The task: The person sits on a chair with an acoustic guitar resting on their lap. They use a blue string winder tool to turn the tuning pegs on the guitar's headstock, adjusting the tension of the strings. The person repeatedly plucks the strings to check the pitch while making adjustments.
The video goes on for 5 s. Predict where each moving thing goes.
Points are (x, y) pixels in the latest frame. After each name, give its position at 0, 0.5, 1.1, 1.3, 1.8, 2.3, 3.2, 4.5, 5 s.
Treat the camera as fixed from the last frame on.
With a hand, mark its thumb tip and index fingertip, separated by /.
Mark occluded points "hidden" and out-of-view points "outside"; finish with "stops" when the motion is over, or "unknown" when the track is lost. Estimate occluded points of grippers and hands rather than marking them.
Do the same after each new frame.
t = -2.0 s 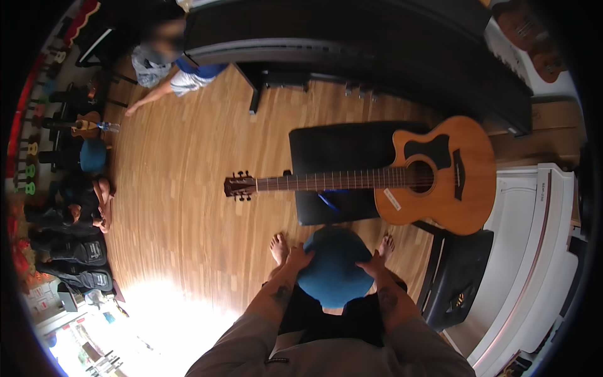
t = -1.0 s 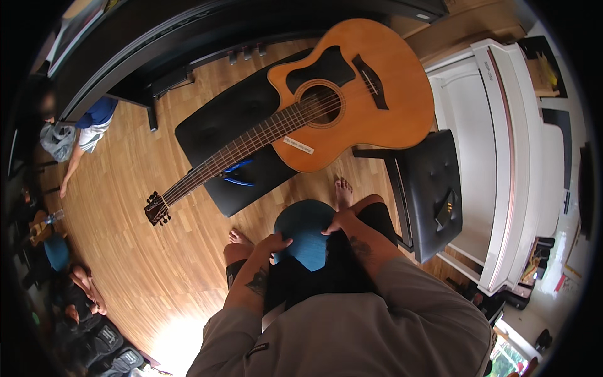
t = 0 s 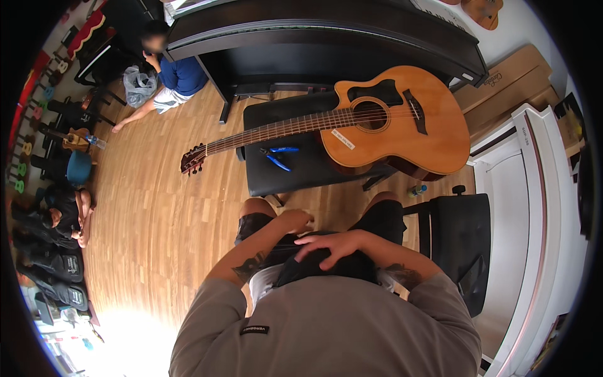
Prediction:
blue round stool: hidden hidden (322, 235) (322, 235) (322, 235) (322, 235) (322, 235) (331, 231) (335, 232)
left hand: (312, 228)/(308, 222) (291, 284)/(287, 269) (285, 180)/(291, 182) (300, 173)/(304, 188) (295, 171)/(291, 180) (297, 169)/(300, 177) (297, 172)/(300, 178) (330, 241)/(321, 225) (334, 247)/(330, 224)
right hand: (318, 271)/(305, 259) (321, 264)/(315, 251) (388, 177)/(375, 175) (391, 176)/(376, 170) (382, 172)/(364, 171) (384, 169)/(364, 168) (384, 168)/(365, 166) (330, 220)/(331, 221) (347, 247)/(346, 234)

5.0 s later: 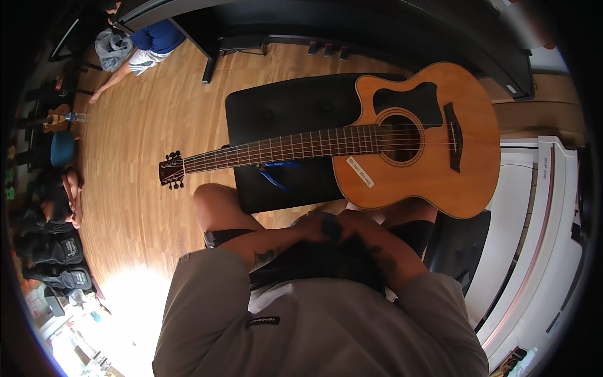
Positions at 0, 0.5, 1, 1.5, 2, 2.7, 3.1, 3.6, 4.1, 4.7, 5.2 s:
blue round stool: (330, 227) (324, 227) (316, 222) (307, 217) (298, 212) stops
acoustic guitar: (351, 140) (351, 140) (351, 140) (356, 124) (362, 128) (395, 178) (391, 191) (409, 183) (407, 180) (420, 182) (404, 170)
left hand: (327, 244)/(325, 214) (321, 235)/(323, 218) (232, 186)/(229, 179) (166, 147)/(171, 149) (160, 163)/(165, 162) (174, 152)/(176, 145) (175, 183)/(171, 173) (187, 141)/(179, 131) (197, 131)/(193, 123) (221, 83)/(220, 75) (215, 88)/(214, 81)
right hand: (341, 245)/(341, 228) (328, 235)/(334, 218) (298, 209)/(298, 198) (373, 190)/(356, 190) (426, 166)/(419, 162) (446, 230)/(438, 217) (451, 235)/(442, 219) (452, 240)/(446, 221) (451, 240)/(445, 222) (440, 251)/(432, 237) (437, 275)/(456, 285)

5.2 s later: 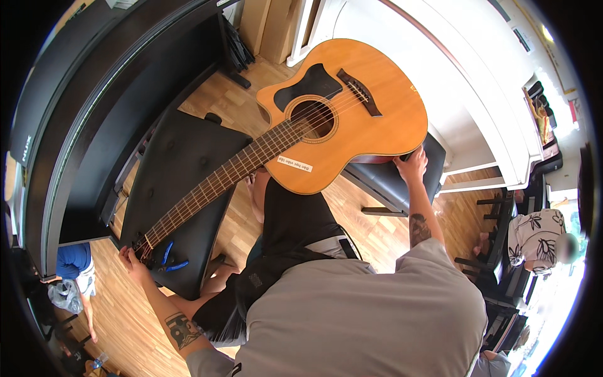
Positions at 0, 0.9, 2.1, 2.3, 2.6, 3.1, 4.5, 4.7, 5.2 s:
acoustic guitar: (278, 139) (279, 139) (285, 137) (279, 139) (280, 139) (272, 146) (246, 162) (253, 158) (308, 145)
dark smartphone: (415, 158) (424, 159) (433, 157) (418, 149) (433, 151) outside (90, 69) (80, 100) hidden
left hand: (128, 249)/(124, 245) (133, 256)/(131, 253) (153, 253)/(144, 251) (150, 255)/(144, 252) (153, 251)/(148, 249) (153, 250)/(148, 249) (155, 256)/(149, 254) (157, 254)/(151, 252) (152, 243)/(146, 238)
right hand: (398, 156)/(419, 140) (414, 168)/(437, 166) (437, 122)/(448, 125) (409, 148)/(429, 149) (425, 150)/(433, 158) outside (99, 82)/(113, 47) (173, 175)/(149, 148) (283, 167)/(275, 153)

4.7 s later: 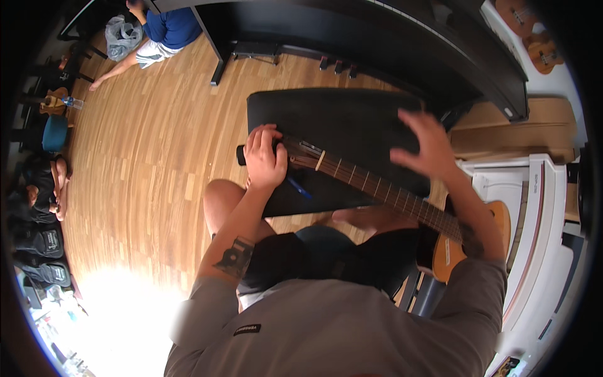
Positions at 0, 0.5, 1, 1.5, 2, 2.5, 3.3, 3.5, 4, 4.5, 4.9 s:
acoustic guitar: (447, 225) (458, 253) (459, 270) (446, 261) (445, 265) (443, 267) (423, 263) (413, 256) (415, 257) stops
left hand: (278, 145)/(277, 136) (301, 141)/(303, 131) (340, 145)/(343, 136) (303, 170)/(305, 153) (291, 171)/(294, 162) (299, 167)/(302, 159) (307, 206)/(322, 192) (329, 221)/(339, 200) (335, 227)/(336, 198) stops
right hand: (398, 147)/(409, 106) (428, 237)/(435, 225) (431, 250)/(439, 241) (437, 256)/(444, 248) (419, 246)/(433, 223) (406, 233)/(417, 218) (366, 183)/(359, 182) (355, 189)/(348, 187) (355, 185)/(350, 184) (361, 189)/(353, 189) (355, 185)/(355, 188)

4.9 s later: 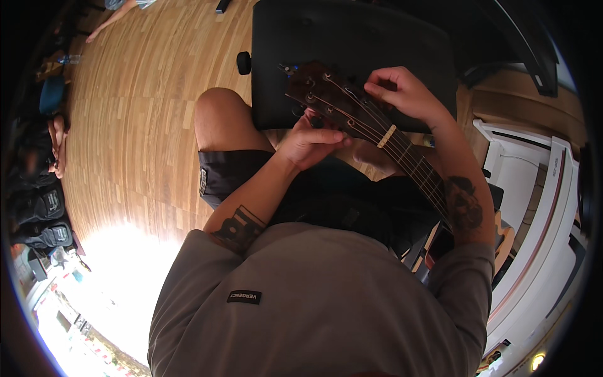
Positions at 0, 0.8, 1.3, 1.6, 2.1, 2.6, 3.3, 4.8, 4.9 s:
acoustic guitar: (437, 194) (437, 195) (439, 195) (442, 195) (446, 202) stops
right hand: (365, 88)/(365, 94) (363, 87)/(363, 90) (369, 89)/(364, 91) (368, 87)/(364, 90) (382, 107)/(373, 84) (382, 93)/(365, 86) (366, 85)/(359, 84) (370, 84)/(364, 90) (369, 82)/(366, 90)

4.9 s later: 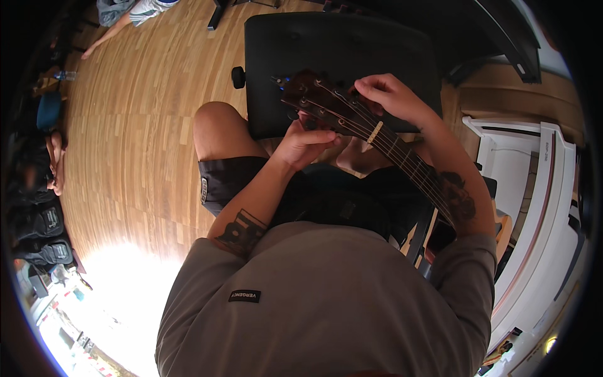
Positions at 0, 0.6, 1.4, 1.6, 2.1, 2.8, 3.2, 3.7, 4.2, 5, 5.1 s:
right hand: (354, 91)/(352, 98) (357, 97)/(348, 96) (352, 90)/(354, 99) (353, 92)/(350, 96) (367, 106)/(360, 94) (366, 96)/(355, 87) (355, 93)/(350, 93) (356, 92)/(350, 95) (357, 90)/(350, 95) (353, 92)/(347, 95) (351, 91)/(348, 95)

